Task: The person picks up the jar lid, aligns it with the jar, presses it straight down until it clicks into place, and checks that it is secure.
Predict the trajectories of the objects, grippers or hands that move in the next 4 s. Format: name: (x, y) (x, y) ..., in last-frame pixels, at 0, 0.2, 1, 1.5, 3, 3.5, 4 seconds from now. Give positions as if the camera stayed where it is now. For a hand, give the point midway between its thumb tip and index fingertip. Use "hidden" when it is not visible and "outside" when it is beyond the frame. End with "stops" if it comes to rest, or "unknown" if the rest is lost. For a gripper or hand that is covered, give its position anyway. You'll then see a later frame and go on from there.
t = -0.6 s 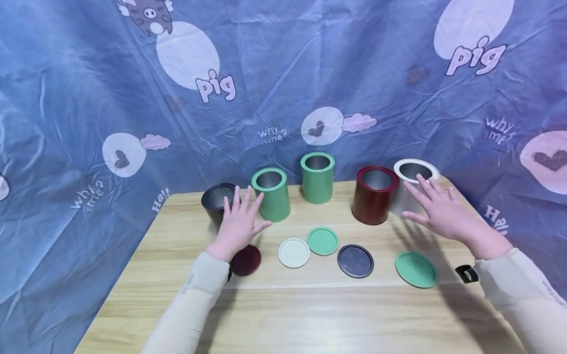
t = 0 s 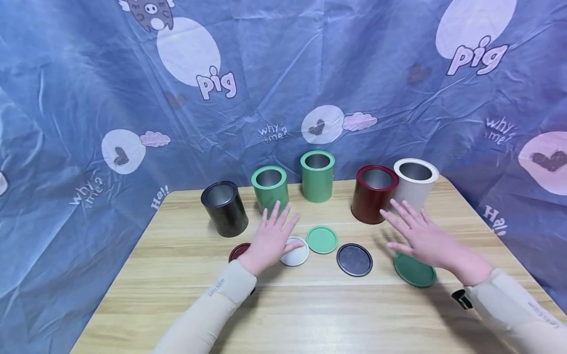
black round jar lid: (354, 260) (354, 260) (354, 260) (354, 260) (356, 261) (355, 257) (342, 242)
left hand: (307, 230) (320, 239) (356, 257) (354, 260) (353, 262) (353, 258) (341, 245)
right hand: (392, 230) (384, 240) (377, 259) (374, 261) (370, 261) (369, 257) (359, 244)

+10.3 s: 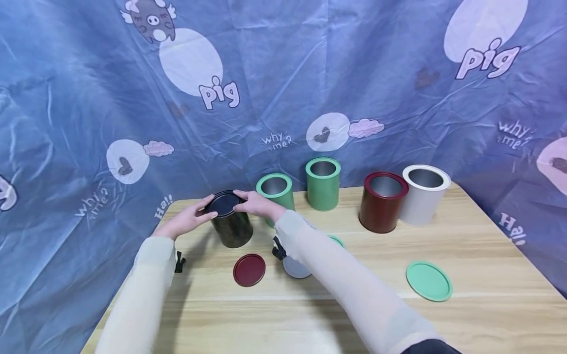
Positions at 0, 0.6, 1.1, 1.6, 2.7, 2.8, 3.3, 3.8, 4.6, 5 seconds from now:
left hand: (219, 205) (217, 206) (213, 204) (231, 202) (315, 237) (319, 239) (328, 249) (328, 252) unknown
right hand: (236, 199) (236, 200) (241, 200) (275, 203) (349, 240) (350, 243) (352, 247) (349, 249) (347, 252) (345, 252)

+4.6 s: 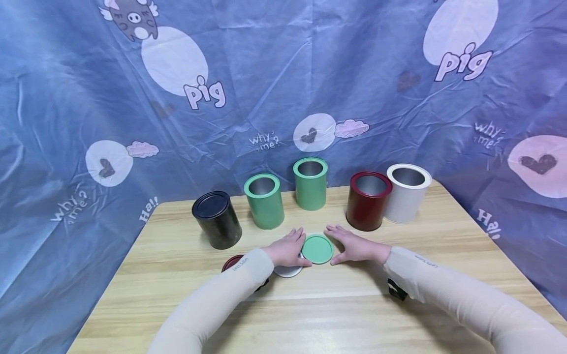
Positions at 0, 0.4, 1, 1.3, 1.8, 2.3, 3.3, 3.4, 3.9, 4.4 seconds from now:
green round jar lid: (317, 249) (317, 249) (317, 249) (317, 248) (318, 247) (316, 246) (312, 234) (311, 232) (303, 221) (295, 207)
right hand: (334, 250) (332, 250) (331, 250) (331, 250) (331, 249) (331, 246) (328, 231) (327, 229) (319, 219) (310, 204)

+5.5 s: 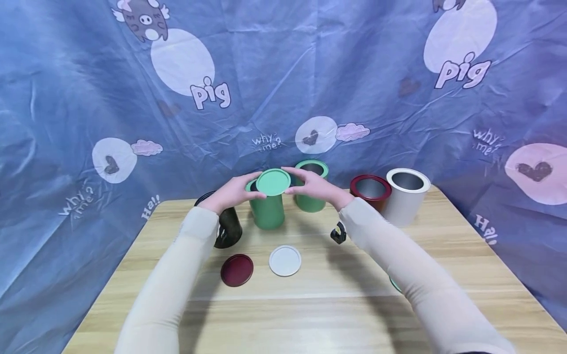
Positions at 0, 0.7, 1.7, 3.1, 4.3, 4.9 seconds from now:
left hand: (270, 184) (264, 184) (262, 187) stops
right hand: (289, 179) (282, 179) (279, 183) stops

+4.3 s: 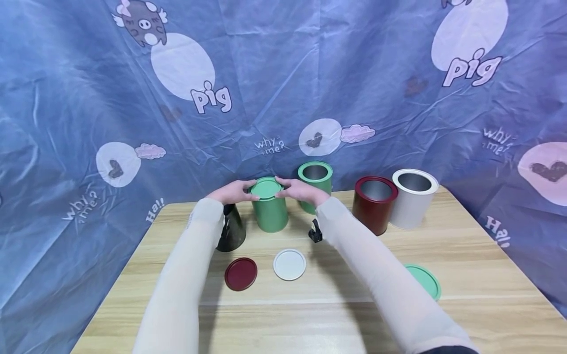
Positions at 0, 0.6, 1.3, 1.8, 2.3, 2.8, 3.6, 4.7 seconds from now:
right hand: (280, 185) (279, 187) (279, 186) (279, 187) (279, 186) (281, 184) (333, 202) (441, 266)

